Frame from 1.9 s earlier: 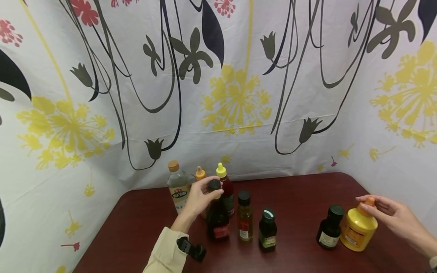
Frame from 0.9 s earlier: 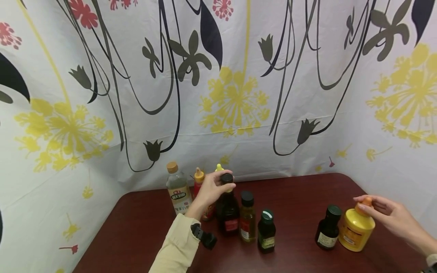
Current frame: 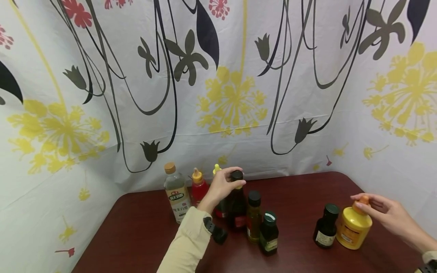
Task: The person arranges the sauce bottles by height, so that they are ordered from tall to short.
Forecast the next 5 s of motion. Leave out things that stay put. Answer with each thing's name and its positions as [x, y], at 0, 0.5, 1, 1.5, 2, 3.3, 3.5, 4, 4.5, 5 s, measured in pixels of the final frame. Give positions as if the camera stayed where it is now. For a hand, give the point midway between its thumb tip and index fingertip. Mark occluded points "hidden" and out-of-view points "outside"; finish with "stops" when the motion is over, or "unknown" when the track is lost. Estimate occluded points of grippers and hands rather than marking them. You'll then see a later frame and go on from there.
dark sauce bottle with red label and black cap: [236, 205] [240, 198] [242, 193] [242, 191] [242, 192] [243, 185] stops
left hand: [249, 176] [254, 172] [252, 168] [252, 167] [251, 167] [249, 160] [248, 159] [251, 171] [261, 188] [265, 199]

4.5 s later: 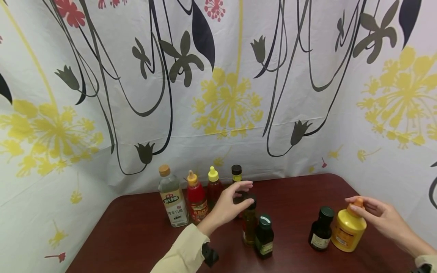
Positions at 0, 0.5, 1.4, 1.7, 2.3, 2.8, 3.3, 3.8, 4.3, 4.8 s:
slim oil bottle with black cap: [249, 220] [249, 220] [249, 221] [249, 222] [246, 213] [253, 204] [260, 198] stops
left hand: [256, 191] [260, 201] [259, 202] [258, 201] [255, 190] [263, 182] [270, 176] stops

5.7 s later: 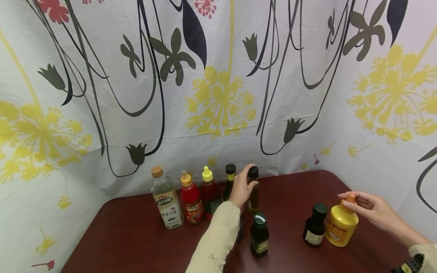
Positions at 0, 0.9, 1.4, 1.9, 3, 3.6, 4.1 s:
yellow mustard bottle with orange cap: [341, 221] [342, 222] [345, 218] [341, 201] [295, 183] [278, 188] [271, 193]
right hand: [347, 200] [347, 205] [349, 197] [344, 180] [296, 163] [279, 169] [272, 175]

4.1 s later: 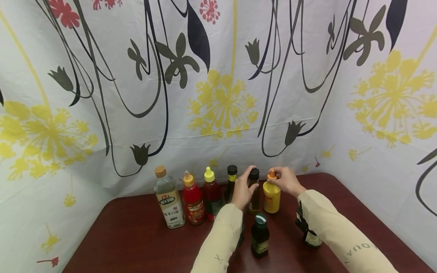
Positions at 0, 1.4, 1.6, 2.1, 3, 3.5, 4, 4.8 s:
right hand: [273, 176] [273, 166] [272, 165] [266, 178] [262, 214] [261, 219] [261, 219] [267, 211]

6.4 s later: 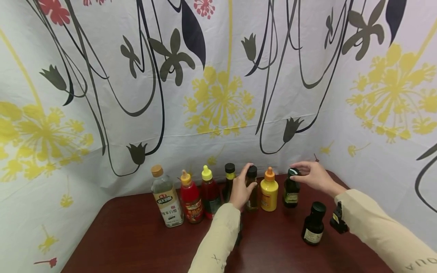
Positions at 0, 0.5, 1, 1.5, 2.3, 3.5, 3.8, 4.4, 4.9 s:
right hand: [295, 172] [292, 177] [291, 177] [291, 177] [293, 167] [318, 188] [322, 198] [318, 207] [318, 207]

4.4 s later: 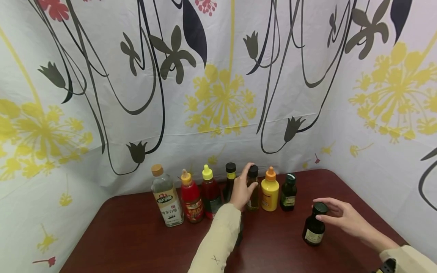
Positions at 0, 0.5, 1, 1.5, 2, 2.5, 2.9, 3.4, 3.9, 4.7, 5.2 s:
small round dark bottle with cream label: [315, 224] [315, 224] [314, 224] [317, 219] [319, 212] [321, 204] [319, 197] [314, 194] [307, 192] stops
right hand: [319, 208] [319, 208] [320, 207] [322, 200] [324, 193] [326, 185] [324, 179] [316, 177] [310, 176] stops

